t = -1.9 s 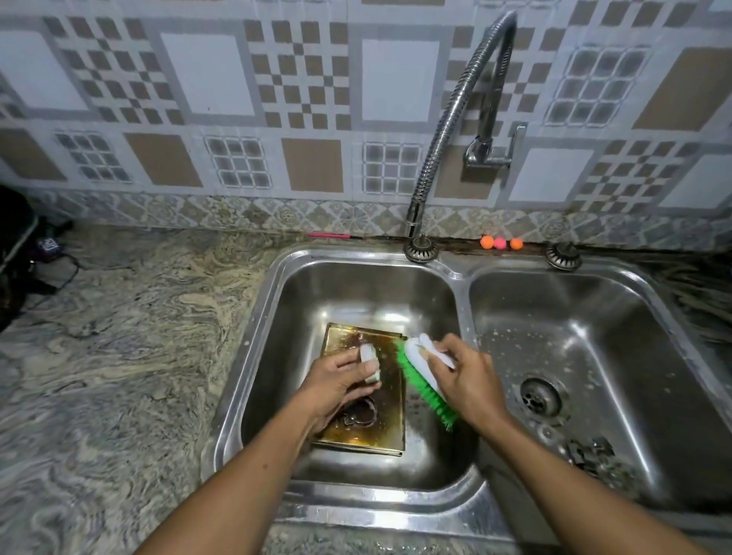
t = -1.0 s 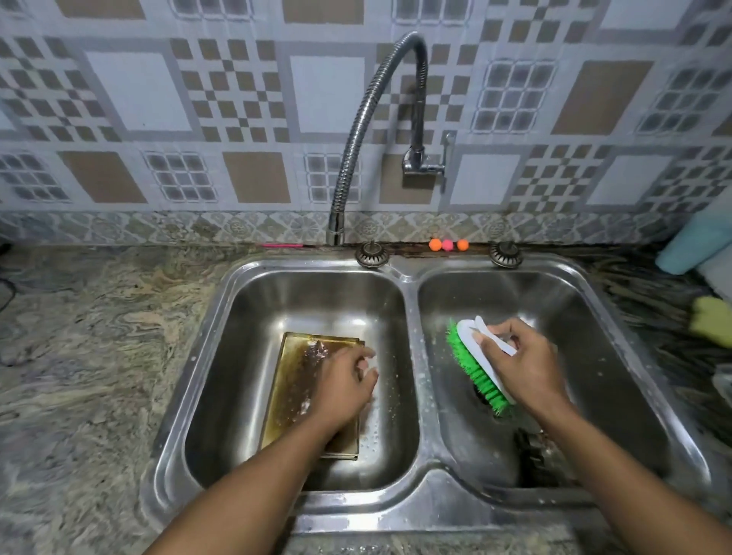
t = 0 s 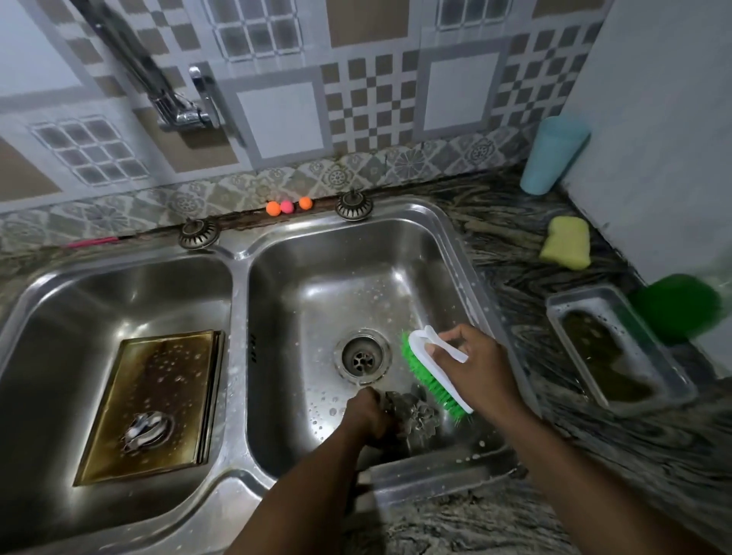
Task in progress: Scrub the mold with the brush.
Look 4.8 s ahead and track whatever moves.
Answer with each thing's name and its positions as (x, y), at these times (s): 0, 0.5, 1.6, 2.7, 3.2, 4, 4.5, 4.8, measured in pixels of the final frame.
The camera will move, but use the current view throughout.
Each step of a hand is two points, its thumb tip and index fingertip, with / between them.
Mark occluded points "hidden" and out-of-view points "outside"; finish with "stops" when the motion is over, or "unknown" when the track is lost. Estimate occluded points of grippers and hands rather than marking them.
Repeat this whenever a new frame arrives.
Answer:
white scrub brush with green bristles: (437, 370) (452, 350) (591, 307) (254, 345) (177, 375) (133, 359) (167, 382) (164, 388)
wide metal cookie mold: (395, 414) (372, 385) (412, 330) (203, 300) (114, 327) (92, 394) (115, 410) (164, 431)
left hand: (397, 421)/(382, 402) (367, 412)/(372, 378) (423, 351)/(415, 304) (212, 314)/(222, 278) (110, 331)/(142, 307) (87, 400)/(117, 360) (113, 426)/(128, 387) (166, 450)/(162, 416)
right hand: (430, 346)/(441, 349) (443, 324)/(456, 327) (582, 271)/(598, 275) (252, 312)/(264, 324) (165, 343)/(192, 343) (121, 332)/(144, 331) (152, 356)/(177, 349) (155, 363)/(172, 354)

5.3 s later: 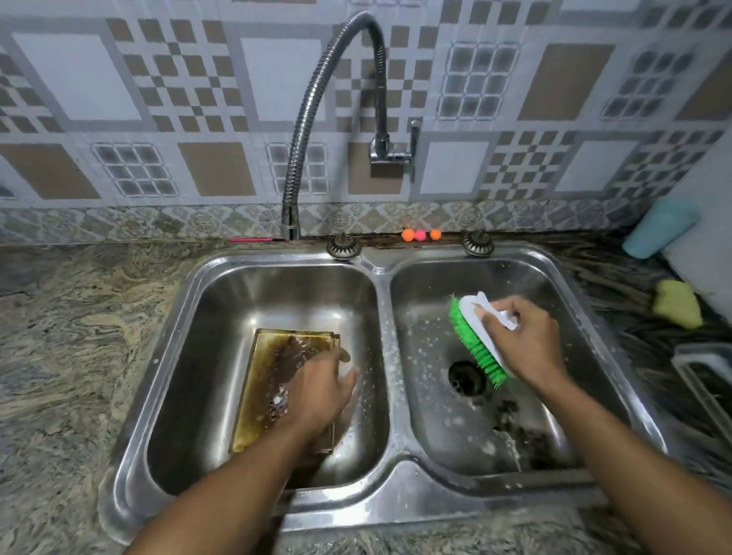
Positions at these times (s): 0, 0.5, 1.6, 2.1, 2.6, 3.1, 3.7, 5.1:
white scrub brush with green bristles: (480, 336) (567, 384) (589, 391) outside outside (534, 347) (425, 350) (358, 382)
elongated metal cookie mold: hidden (510, 430) (507, 398) (570, 361) (575, 354) (482, 334) (378, 325) (267, 424)
left hand: (357, 365)/(348, 357) (507, 442)/(514, 425) (505, 414)/(505, 412) (587, 365)/(572, 368) (575, 362)/(573, 357) (500, 353)/(516, 340) (387, 318)/(382, 311) (280, 438)/(274, 404)
right hand: (480, 312)/(489, 316) (562, 361)/(569, 365) (583, 368)/(590, 369) outside outside (544, 329)/(553, 323) (433, 331)/(439, 321) (355, 371)/(358, 354)

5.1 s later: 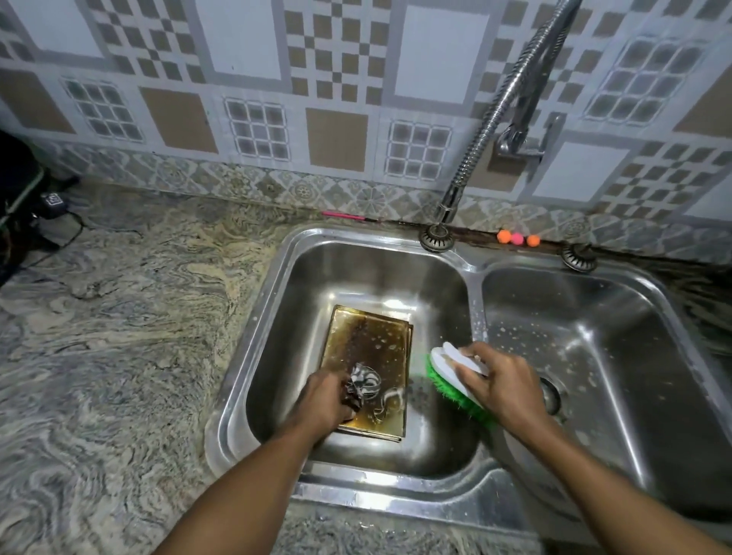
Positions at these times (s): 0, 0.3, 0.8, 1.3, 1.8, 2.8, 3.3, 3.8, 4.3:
white scrub brush with green bristles: (456, 379) (606, 371) (687, 426) (694, 438) outside outside (610, 352) (520, 351) (457, 351)
flower-shaped metal cookie mold: (606, 478) (606, 478) (606, 478) (612, 461) (655, 431) (706, 369) (563, 331) (478, 317) (406, 329)
left hand: (358, 416)/(353, 381) (434, 373)/(426, 352) (579, 488)/(590, 443) (602, 474)/(601, 458) (653, 449)/(655, 428) (699, 392)/(697, 363) (582, 359)/(572, 325) (484, 331)/(481, 311) (405, 334)/(408, 321)
right hand: (456, 367)/(458, 351) (610, 350)/(615, 351) (680, 399)/(684, 404) (688, 409)/(692, 416) outside outside (631, 326)/(627, 309) (529, 327)/(530, 306) (454, 324)/(453, 311)

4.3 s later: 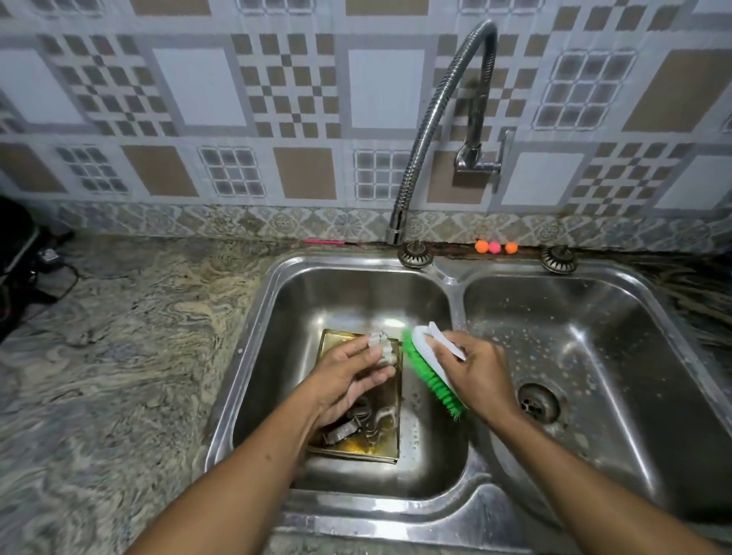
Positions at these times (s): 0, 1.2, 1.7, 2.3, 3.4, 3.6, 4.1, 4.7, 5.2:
white scrub brush with green bristles: (433, 366) (547, 375) (654, 419) (702, 439) outside outside outside outside (625, 361)
flower-shaped metal cookie mold: (382, 348) hidden (371, 376) stops
small scalloped metal cookie mold: (587, 470) (587, 470) (587, 470) (582, 463) outside outside outside (666, 380) (551, 350)
left hand: (381, 353)/(387, 340) (390, 372)/(388, 361) (588, 467)/(576, 417) (591, 461)/(573, 451) outside outside outside (703, 412)/(700, 379) (569, 385)/(569, 350)
right hand: (427, 339)/(428, 326) (548, 347)/(550, 344) (651, 397)/(648, 392) (700, 417)/(690, 411) outside outside outside outside (626, 336)/(621, 318)

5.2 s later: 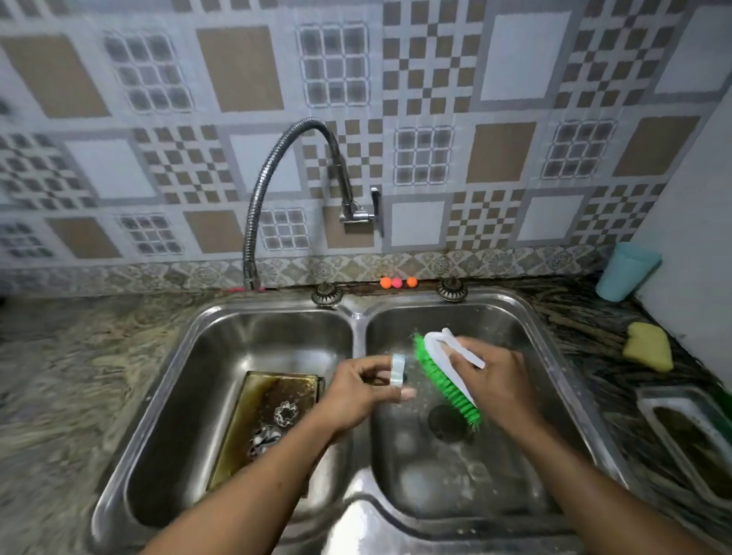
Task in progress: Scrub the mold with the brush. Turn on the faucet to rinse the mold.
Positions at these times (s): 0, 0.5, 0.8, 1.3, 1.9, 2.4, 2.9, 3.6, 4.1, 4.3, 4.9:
white scrub brush with green bristles: (448, 373) (358, 386) (308, 399) (270, 407) (322, 419) (447, 384) (584, 394) (590, 393) stops
small scalloped metal cookie mold: (397, 370) (304, 360) (275, 370) (245, 374) (251, 443) (245, 452) stops
left hand: (411, 399)/(409, 368) (307, 371)/(315, 355) (276, 380)/(289, 370) (243, 382)/(255, 382) (260, 441)/(249, 424) (383, 418)/(362, 398) (370, 417)/(369, 409) (380, 426)/(370, 415) (377, 394)/(338, 380) (326, 344)/(275, 336) (286, 281)/(270, 298)
right hand: (446, 351)/(445, 336) (352, 367)/(351, 349) (306, 376)/(305, 360) (264, 383)/(270, 368) (311, 393)/(317, 391) (445, 368)/(445, 362) (592, 383)/(593, 385) (598, 383)/(603, 368) (537, 351)/(553, 342) (420, 314)/(429, 293) (358, 211)/(380, 191)

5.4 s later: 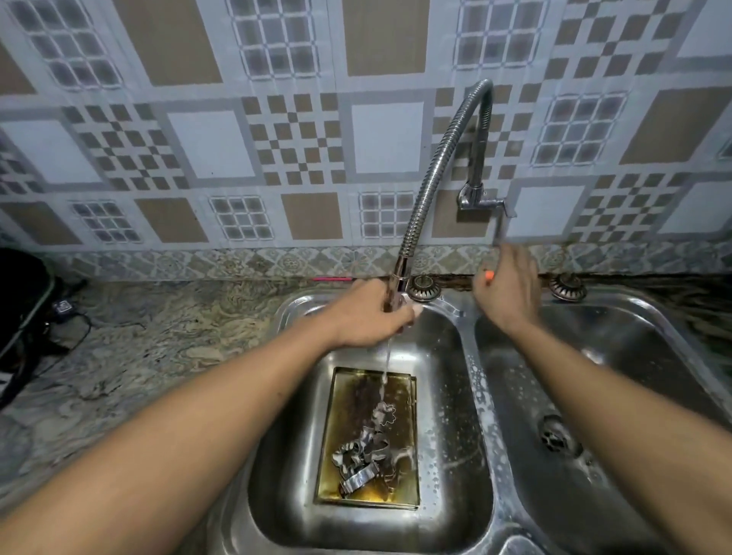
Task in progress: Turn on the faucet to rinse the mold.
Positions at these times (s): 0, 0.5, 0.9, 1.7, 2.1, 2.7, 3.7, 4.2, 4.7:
small scalloped metal cookie mold: (348, 457) (359, 444) (376, 409) (374, 383) (382, 380) (394, 376) (554, 496) (543, 492) (532, 488)
left hand: (421, 306)/(394, 326) (359, 449)/(360, 436) (379, 428)/(371, 402) (377, 382)/(386, 373) (384, 378)/(389, 370) (380, 376)/(388, 365) (505, 432)/(492, 397) (349, 455)/(357, 444) (357, 491)/(358, 460)
right hand: (481, 273)/(497, 245) (379, 436)/(385, 446) (402, 398)/(391, 402) (386, 378)/(366, 363) (390, 380)/(376, 366) (410, 382)/(397, 360) (550, 483)/(563, 492) (390, 460)/(376, 445) (384, 469)/(374, 463)

